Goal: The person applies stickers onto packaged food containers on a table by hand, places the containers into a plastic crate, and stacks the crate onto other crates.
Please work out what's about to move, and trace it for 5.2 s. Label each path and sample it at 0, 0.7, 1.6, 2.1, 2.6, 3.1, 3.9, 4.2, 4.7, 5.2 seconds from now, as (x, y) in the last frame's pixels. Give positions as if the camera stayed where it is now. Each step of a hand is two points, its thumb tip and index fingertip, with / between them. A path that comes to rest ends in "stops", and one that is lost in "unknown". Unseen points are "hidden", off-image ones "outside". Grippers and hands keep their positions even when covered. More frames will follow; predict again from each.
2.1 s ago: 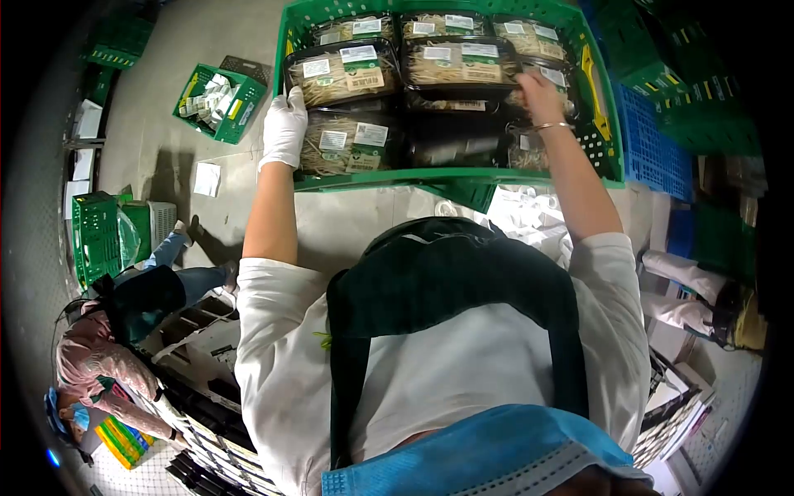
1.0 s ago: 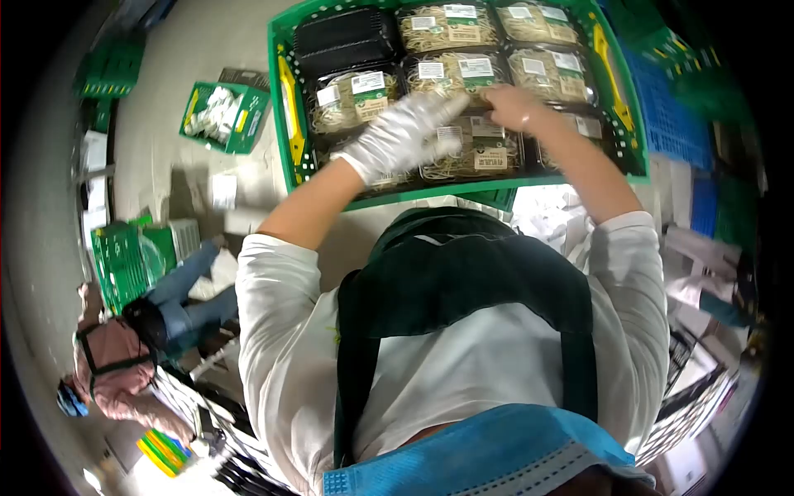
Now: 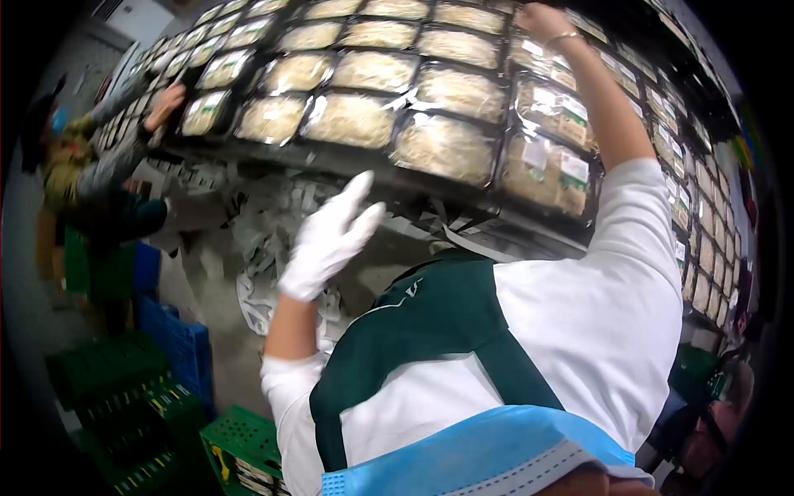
black food container: hidden (526, 143) outside stops
black food container: hidden (504, 84) outside outside hidden hidden hidden hidden outside outside
black food container: hidden (556, 38) (200, 465) outside hidden hidden hidden hidden outside outside
black food container: hidden hidden (215, 439) outside hidden hidden hidden hidden outside outside
black food container: hidden hidden hidden hidden hidden hidden (555, 295) (278, 472) (271, 490) (277, 484)
black food container: hidden hidden hidden hidden hidden hidden (571, 188) (195, 453) (258, 470) (224, 492)
black food container: hidden hidden hidden hidden hidden hidden hidden hidden (187, 391) (199, 454)
black food container: hidden hidden hidden hidden hidden hidden hidden hidden (240, 338) (227, 423)
left hand: (379, 214)/(364, 179) (516, 89)/(502, 106) outside outside outside/(263, 494) (483, 306)/(477, 265) (568, 228)/(542, 237) outside outside outside
right hand: (515, 18)/(527, 20) (571, 12)/(567, 16) (192, 493)/(187, 485) outside (257, 440)/(255, 434) (630, 118)/(630, 121) (627, 74)/(622, 72) (511, 40)/(510, 25) (166, 363)/(165, 351) (176, 439)/(176, 438)

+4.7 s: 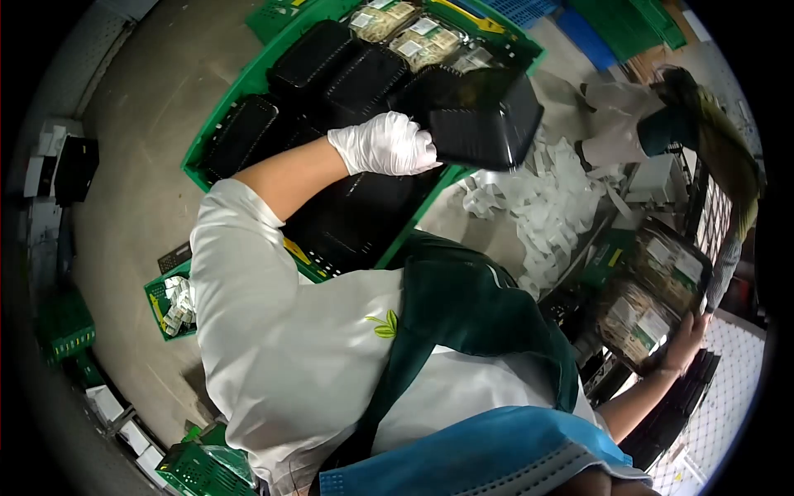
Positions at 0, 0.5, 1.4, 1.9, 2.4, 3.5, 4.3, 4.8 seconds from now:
green plastic crate: (354, 136) (354, 136) (354, 136) (415, 93) (409, 71) outside outside outside
black food container: (428, 97) (442, 124) stops
black food container: (486, 118) outside (391, 2) stops
black food container: (670, 263) (638, 158) (442, 29) (433, 31) stops
black food container: (635, 322) (623, 243) (508, 58) (497, 67) stops
left hand: (430, 161)/(413, 154) outside (362, 163)/(339, 121) (263, 224)/(252, 235) (262, 206)/(279, 229) outside outside outside
right hand: (690, 316)/(690, 320) (680, 195)/(683, 203) (440, 73)/(439, 65) (482, 11)/(483, 2) (455, 3)/(467, 16) outside outside outside

